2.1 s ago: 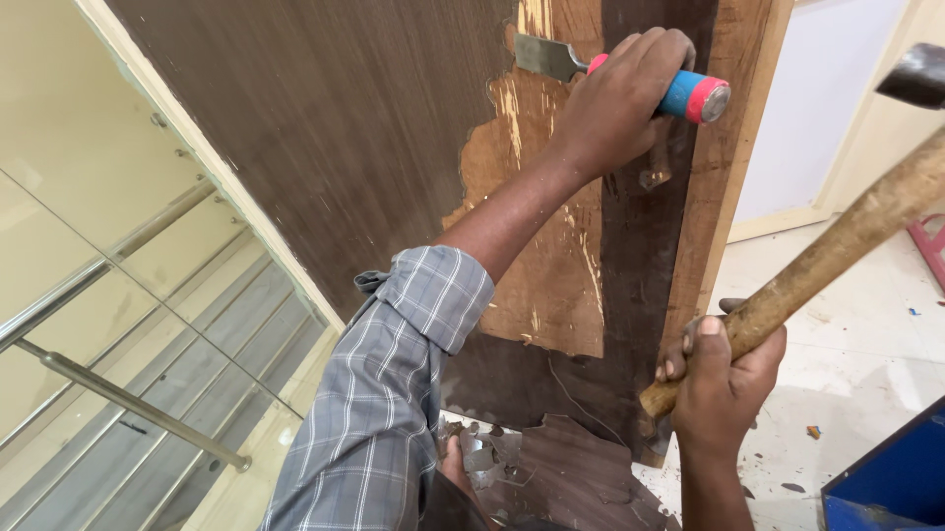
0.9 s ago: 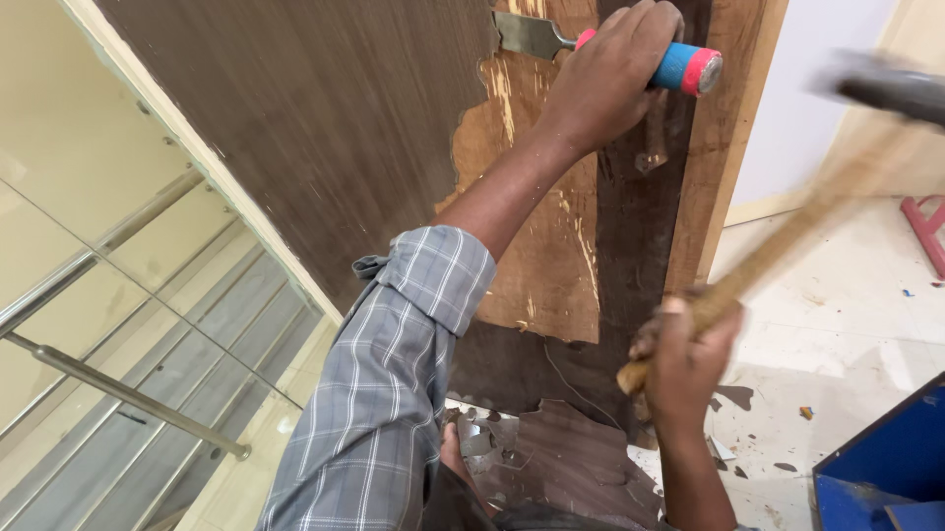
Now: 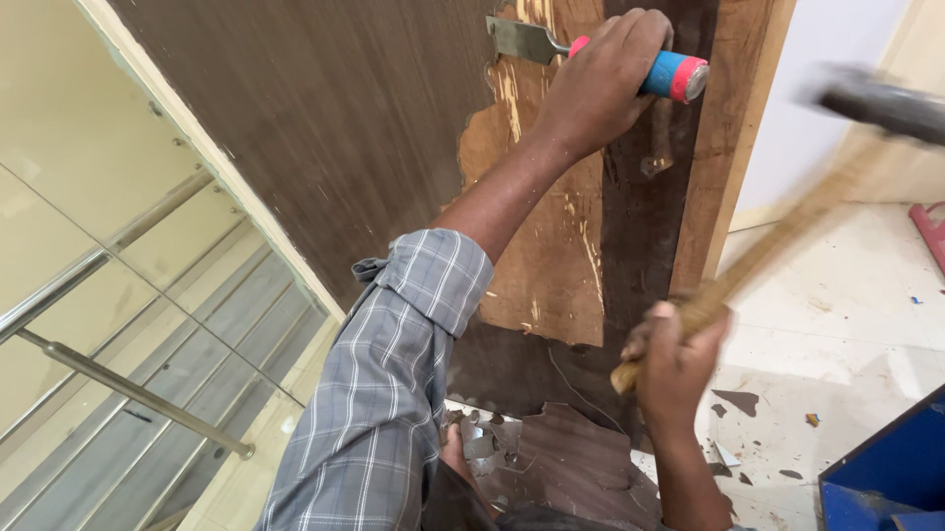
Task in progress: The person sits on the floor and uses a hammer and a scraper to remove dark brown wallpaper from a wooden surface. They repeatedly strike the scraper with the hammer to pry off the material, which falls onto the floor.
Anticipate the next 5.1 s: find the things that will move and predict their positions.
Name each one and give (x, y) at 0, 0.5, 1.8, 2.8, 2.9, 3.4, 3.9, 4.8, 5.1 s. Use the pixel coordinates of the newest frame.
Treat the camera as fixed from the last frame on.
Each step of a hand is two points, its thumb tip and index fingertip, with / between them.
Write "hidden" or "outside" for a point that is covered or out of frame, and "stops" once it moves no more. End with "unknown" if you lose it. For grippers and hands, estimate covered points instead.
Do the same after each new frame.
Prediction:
chisel scraper with blue and pink handle: (596, 56) (495, 156) (590, 83) (600, 81) (596, 76) (601, 58) (597, 60) stops
ball-peen hammer with wooden handle: (775, 243) (754, 238) (700, 248) (807, 260) (806, 257) (802, 258) (714, 239) (707, 244) (801, 282)
left hand: (656, 83)/(659, 44) (544, 173)/(542, 146) (653, 109)/(653, 73) (663, 107)/(657, 75) (663, 106)/(658, 73) (667, 78)/(662, 48) (666, 87)/(662, 50) (655, 79)/(664, 44) (653, 81)/(655, 48)
right hand: (666, 302)/(686, 288) (667, 305)/(679, 295) (630, 317)/(645, 302) (680, 318)/(703, 303) (679, 318)/(702, 304) (681, 319)/(704, 305) (649, 320)/(663, 307) (648, 311)/(663, 296) (685, 311)/(705, 300)

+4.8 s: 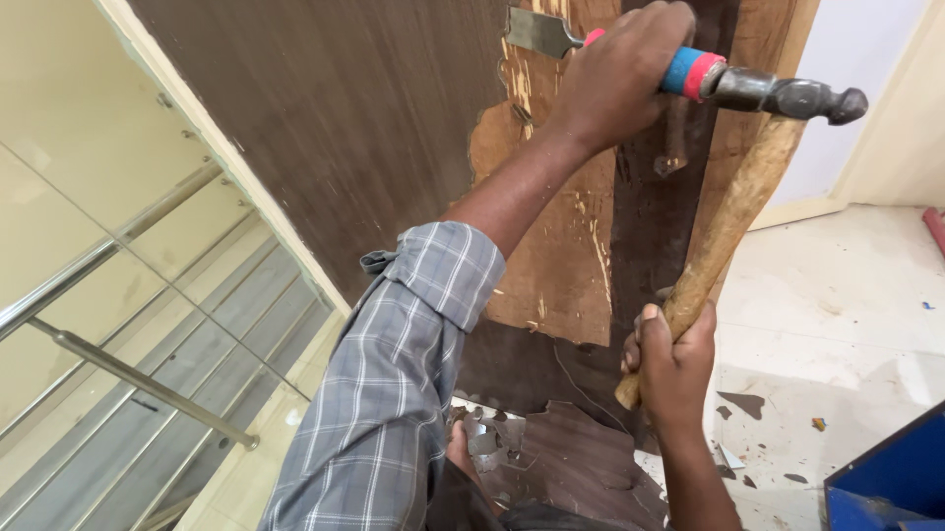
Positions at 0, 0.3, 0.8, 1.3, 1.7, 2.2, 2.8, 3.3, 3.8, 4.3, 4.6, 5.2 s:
chisel scraper with blue and pink handle: (611, 53) (606, 55) (600, 58) (598, 70) (601, 48) (598, 45) (600, 42) (597, 40) (600, 38) (596, 39) (594, 46) (536, 319)
ball-peen hammer with wooden handle: (719, 243) (816, 284) (773, 255) (811, 237) (784, 242) (813, 254) (746, 213) (780, 235) (816, 286) (792, 271) (801, 240) (766, 337)
left hand: (670, 74)/(680, 38) (667, 76)/(671, 42) (654, 82)/(661, 45) (656, 90)/(656, 55) (660, 65)/(661, 27) (661, 63)/(656, 22) (660, 70)/(657, 19) (668, 71)/(664, 20) (674, 73)/(662, 28) (668, 72)/(660, 22) (654, 71)/(660, 25) (555, 359)/(574, 340)
right hand: (657, 310)/(673, 296) (695, 311)/(716, 301) (671, 307)/(689, 295) (711, 303)/(729, 293) (695, 307)/(711, 295) (699, 316)/(722, 303) (671, 313)/(686, 298) (687, 302)/(705, 287) (722, 299)/(747, 289) (688, 297)/(715, 281) (700, 303)/(721, 289) (711, 335)/(729, 338)

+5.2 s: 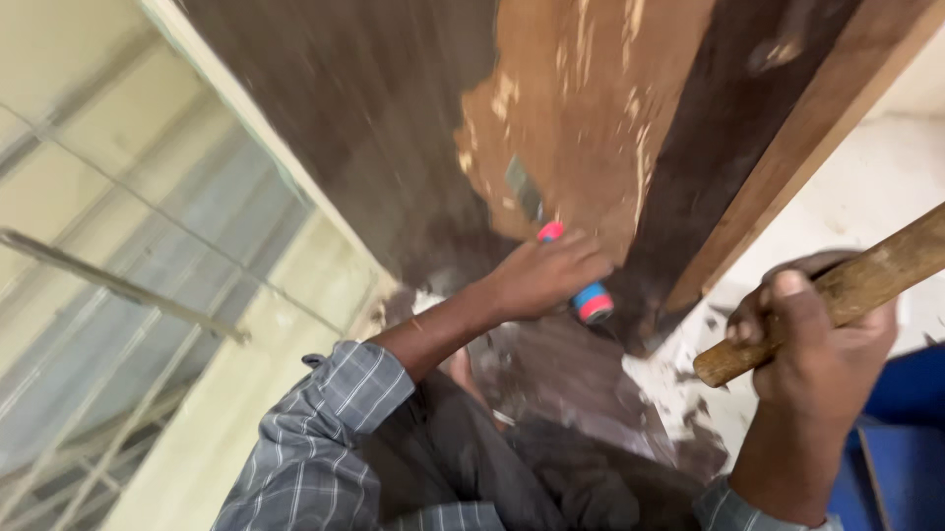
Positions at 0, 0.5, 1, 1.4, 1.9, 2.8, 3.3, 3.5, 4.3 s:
chisel scraper with blue and pink handle: (558, 242) (554, 369) (607, 436) (610, 430) (641, 387) (657, 383) (643, 392) (642, 397) (626, 400)
ball-peen hammer with wooden handle: (871, 277) (633, 400) (629, 446) (633, 447) (662, 400) (677, 398) (662, 407) (661, 410) (644, 420)
left hand: (577, 287)/(602, 267) (574, 411)/(592, 415) outside/(546, 521) outside (339, 415)/(305, 400) (388, 515)/(386, 502) outside/(382, 520) (375, 502)/(369, 488) (281, 519)/(282, 509)
right hand: (795, 273)/(815, 276) (614, 359)/(611, 361) (608, 418)/(608, 418) (612, 412)/(609, 411) (634, 369)/(632, 371) (653, 365)/(649, 365) (642, 373)/(639, 372) (645, 375)/(642, 375) (626, 377)/(625, 378)

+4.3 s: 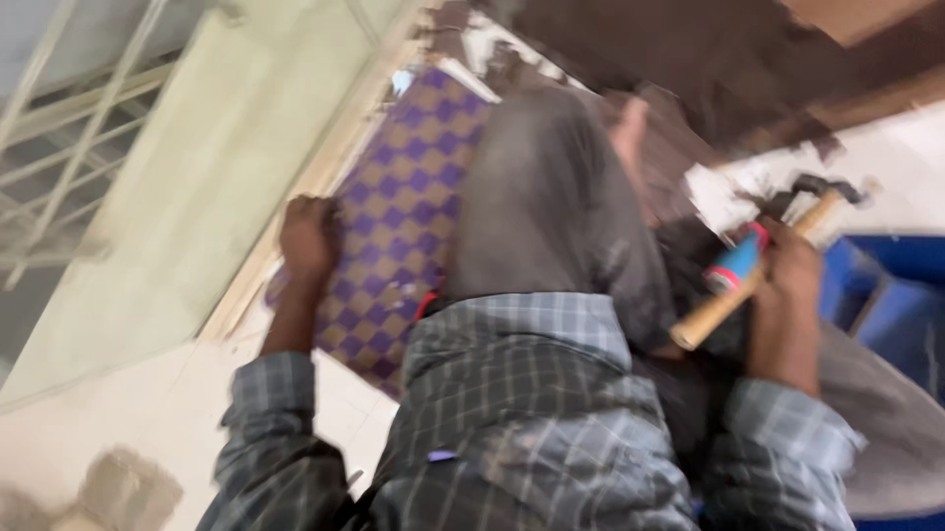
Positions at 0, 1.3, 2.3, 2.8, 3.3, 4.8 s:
chisel scraper with blue and pink handle: (752, 240) (780, 276) (755, 270) (823, 252) (897, 89) hidden
ball-peen hammer with wooden handle: (760, 265) (753, 300) (732, 288) (765, 284) (847, 267) outside
left hand: (331, 218)/(333, 207) (669, 262)/(675, 258) (744, 241)/(838, 239) (771, 279)/(833, 273) (834, 170)/(909, 165) unknown
right hand: (771, 218)/(767, 219) (809, 276)/(799, 270) (796, 261)/(775, 262) (834, 243)/(806, 245) (893, 240)/(869, 232) outside

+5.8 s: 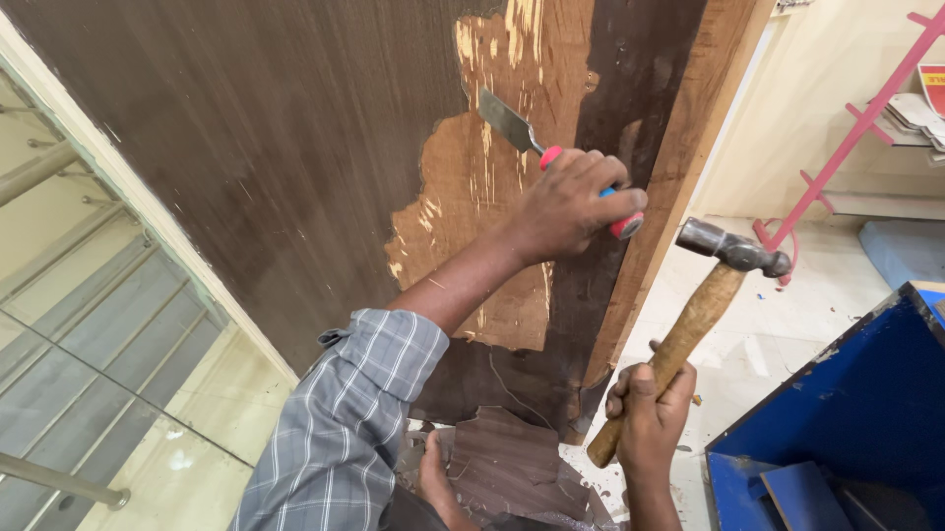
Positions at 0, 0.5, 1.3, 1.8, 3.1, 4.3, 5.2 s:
chisel scraper with blue and pink handle: (555, 161) (561, 150) (549, 154) (550, 148) (544, 134) (545, 131) (491, 135)
ball-peen hammer with wooden handle: (673, 351) (685, 353) (698, 354) (695, 352) (680, 346) (673, 356) (621, 309)
left hand: (621, 211)/(635, 206) (612, 192)/(633, 165) (599, 200)/(619, 180) (610, 191)/(625, 161) (612, 181)/(621, 141) (603, 174)/(614, 149) (566, 148)/(564, 130)
right hand: (643, 366)/(651, 349) (651, 369)/(658, 352) (657, 376)/(662, 356) (657, 377)/(659, 351) (637, 381)/(640, 370) (645, 374)/(640, 371) (599, 334)/(602, 334)

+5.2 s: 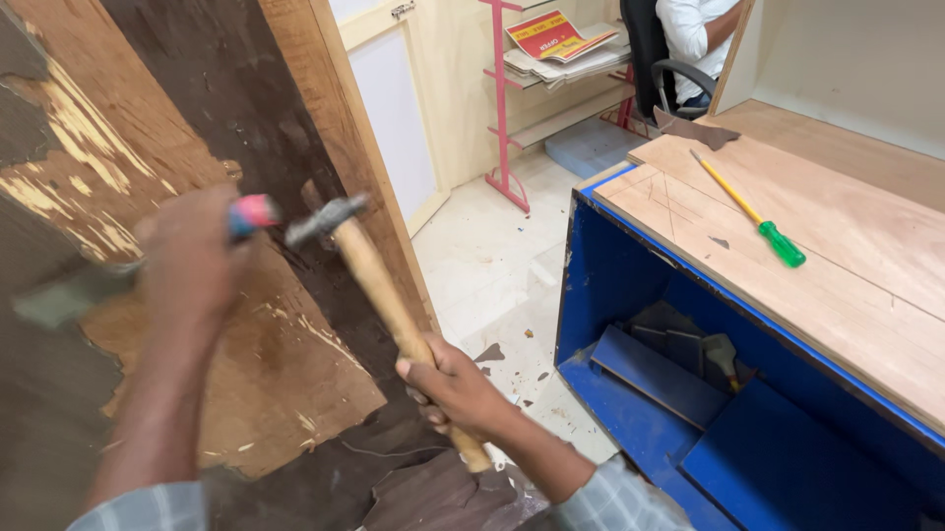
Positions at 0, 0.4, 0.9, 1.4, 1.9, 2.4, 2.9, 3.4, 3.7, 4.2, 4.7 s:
chisel scraper with blue and pink handle: (155, 265) (243, 449) (323, 504) (344, 510) (341, 522) (337, 505) (340, 522) (332, 521) (327, 522) (308, 526) (324, 529)
ball-peen hammer with wooden handle: (403, 336) (412, 473) (417, 509) outside outside (424, 525) outside outside outside outside (408, 523)
left hand: (254, 232)/(238, 219) (298, 455)/(291, 413) (366, 508)/(366, 473) (380, 527)/(393, 474) (384, 517)/(389, 483) (372, 511)/(384, 468) (393, 510)/(391, 485) (380, 509)/(382, 485) (365, 515)/(379, 494) (348, 520)/(351, 489) (366, 517)/(362, 486)
right hand: (400, 372)/(405, 367) (408, 506)/(423, 506) outside outside outside outside outside outside outside outside outside

